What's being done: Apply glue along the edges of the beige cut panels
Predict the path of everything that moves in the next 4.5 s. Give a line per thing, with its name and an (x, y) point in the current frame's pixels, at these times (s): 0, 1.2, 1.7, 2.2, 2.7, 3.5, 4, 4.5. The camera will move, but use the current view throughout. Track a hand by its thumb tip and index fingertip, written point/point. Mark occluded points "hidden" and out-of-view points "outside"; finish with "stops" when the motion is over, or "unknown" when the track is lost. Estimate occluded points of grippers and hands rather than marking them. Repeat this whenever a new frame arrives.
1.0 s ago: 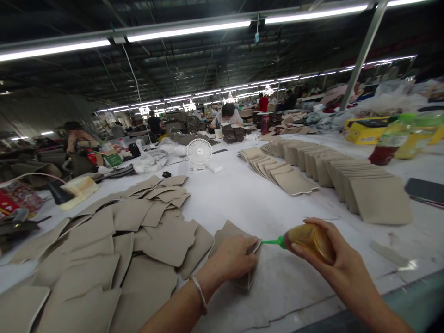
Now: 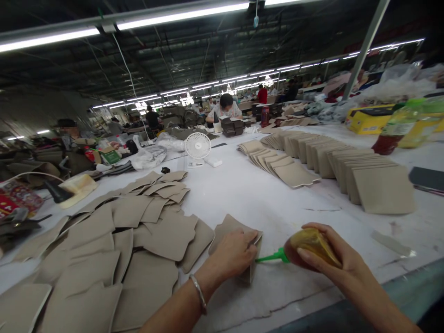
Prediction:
glue bottle with green nozzle: (309, 250) (311, 266) (312, 258) (311, 263) (313, 238) (314, 238) (311, 257) (314, 248)
right hand: (300, 239)/(306, 225) (305, 264)/(306, 240) (305, 264)/(307, 239) (304, 260)/(306, 236) (306, 244)/(312, 224) (307, 242)/(313, 224) (306, 253)/(310, 234) (306, 246)/(312, 228)

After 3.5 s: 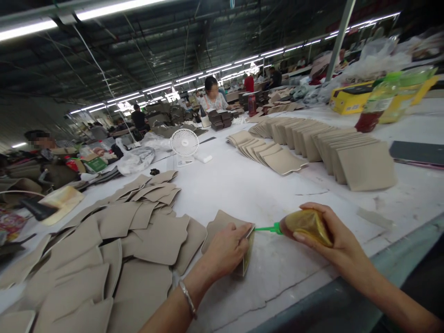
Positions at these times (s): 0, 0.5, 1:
glue bottle with green nozzle: (305, 228) (303, 247) (306, 238)
right hand: (298, 233)/(304, 213) (298, 244)/(301, 224) (297, 237)/(303, 217)

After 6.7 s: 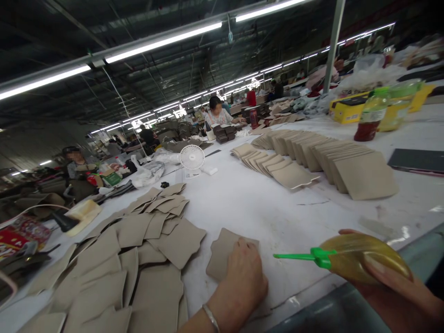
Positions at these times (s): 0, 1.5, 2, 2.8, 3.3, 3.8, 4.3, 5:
glue bottle with green nozzle: hidden (294, 240) (296, 245) (294, 253) (296, 269) (301, 257) (296, 276) (300, 241)
left hand: (255, 274)/(254, 258) (246, 252)/(255, 246) (245, 253)/(255, 248) (245, 252)/(254, 239) stops

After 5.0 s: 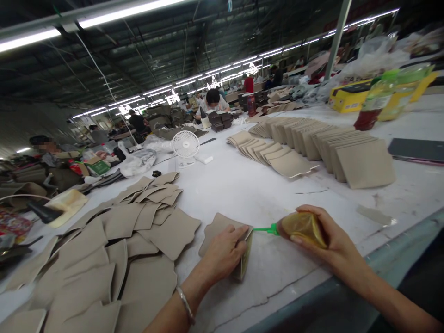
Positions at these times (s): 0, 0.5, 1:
glue bottle with green nozzle: (301, 229) (301, 244) (301, 243)
right hand: (295, 235)/(301, 214) (294, 242)/(296, 220) (295, 250)/(296, 226)

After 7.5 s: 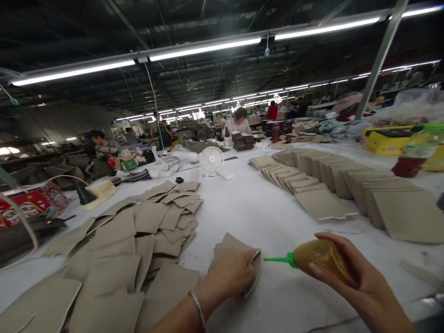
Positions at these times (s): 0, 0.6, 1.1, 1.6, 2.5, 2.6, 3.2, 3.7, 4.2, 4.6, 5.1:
glue bottle with green nozzle: (321, 260) (302, 259) (306, 253) (308, 262) (310, 286) (310, 279) (312, 288) (312, 275) (315, 267) (313, 259) (311, 260)
left hand: (245, 263)/(255, 264) (250, 267)/(259, 256) (252, 267)/(258, 259) (253, 265)/(259, 254) stops
right hand: (313, 260)/(318, 236) (292, 261)/(295, 238) (296, 254)/(302, 235) (298, 256)/(301, 239) (306, 279)/(303, 256) (306, 281)/(304, 259) (308, 290)/(307, 266) (307, 269)/(309, 250) (308, 266)/(311, 246) (308, 261)/(314, 242) (305, 261)/(311, 242)

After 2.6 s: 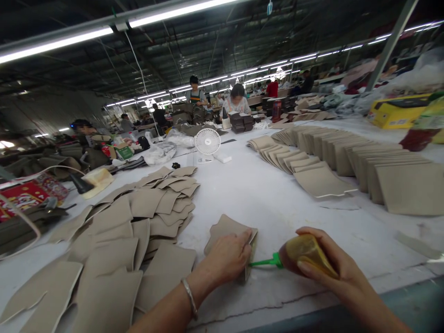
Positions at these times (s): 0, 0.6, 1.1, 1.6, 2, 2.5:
glue bottle with green nozzle: (305, 256) (306, 264) (307, 252) (311, 244) (309, 237) (307, 238)
right hand: (301, 258)/(300, 237) (302, 266)/(303, 244) (302, 247)/(305, 229) (303, 244)/(308, 225) (304, 239)/(311, 221) (301, 239)/(308, 221)

